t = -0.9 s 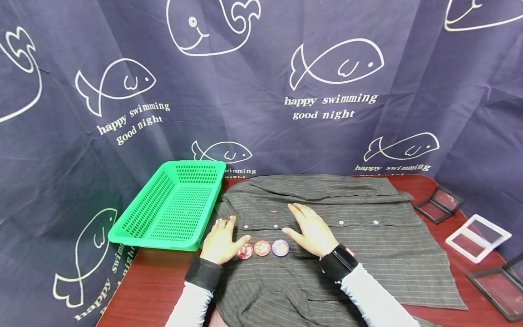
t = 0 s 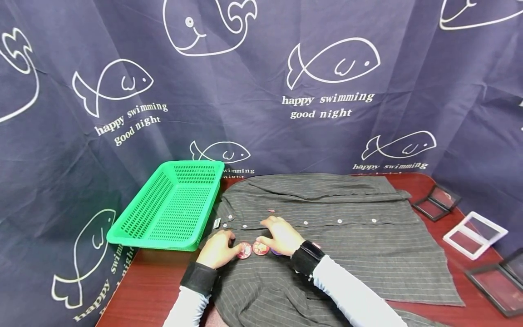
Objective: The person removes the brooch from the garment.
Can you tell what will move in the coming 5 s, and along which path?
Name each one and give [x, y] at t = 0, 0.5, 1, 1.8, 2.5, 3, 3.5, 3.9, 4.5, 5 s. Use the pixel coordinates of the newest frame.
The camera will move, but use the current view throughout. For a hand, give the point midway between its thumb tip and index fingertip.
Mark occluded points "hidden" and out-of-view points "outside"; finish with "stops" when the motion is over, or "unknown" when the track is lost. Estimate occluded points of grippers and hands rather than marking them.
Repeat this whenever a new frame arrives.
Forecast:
left hand: [242, 246] [243, 250] [243, 251] [242, 250] [243, 251] [244, 252] [245, 253] [248, 250] [249, 252] [248, 255]
right hand: [265, 232] [257, 241] [256, 245] [253, 248] [255, 246] [254, 246] [254, 247] [253, 247] [255, 252] [256, 253]

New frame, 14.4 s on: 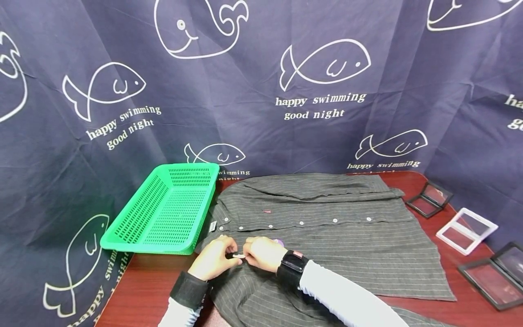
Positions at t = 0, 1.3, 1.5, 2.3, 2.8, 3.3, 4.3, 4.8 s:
round red and pink badge with white back: [239, 257] [241, 252] [241, 252] [241, 252] [241, 253] [242, 255] [250, 251] [264, 236]
right hand: [253, 259] [251, 251] [251, 251] [252, 251] [253, 252] [255, 254] [262, 250] [276, 236]

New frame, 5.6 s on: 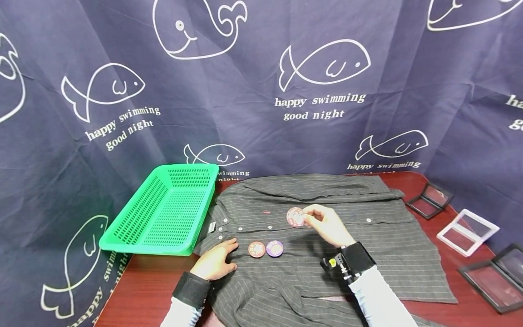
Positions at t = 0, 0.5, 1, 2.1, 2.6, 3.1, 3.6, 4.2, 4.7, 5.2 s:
round red and pink badge with white back: [296, 217] [303, 213] [305, 212] [302, 212] [297, 215] [293, 219] [290, 223] [288, 224] [286, 224] [283, 220]
right hand: [307, 218] [314, 214] [315, 213] [315, 213] [310, 217] [306, 221] [303, 224] [302, 227] [300, 227] [307, 215]

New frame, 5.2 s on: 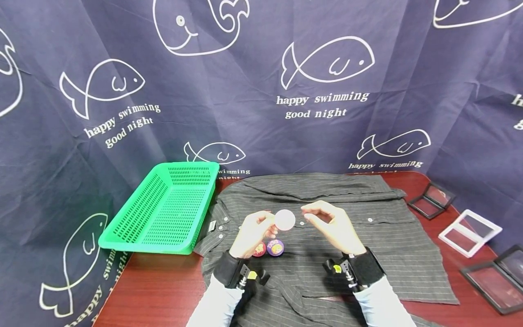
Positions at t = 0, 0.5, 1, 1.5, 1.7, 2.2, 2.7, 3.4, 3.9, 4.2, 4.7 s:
right hand: [309, 215] [306, 210] [299, 217] [299, 220] [300, 219] [300, 219] [298, 221] [296, 224] stops

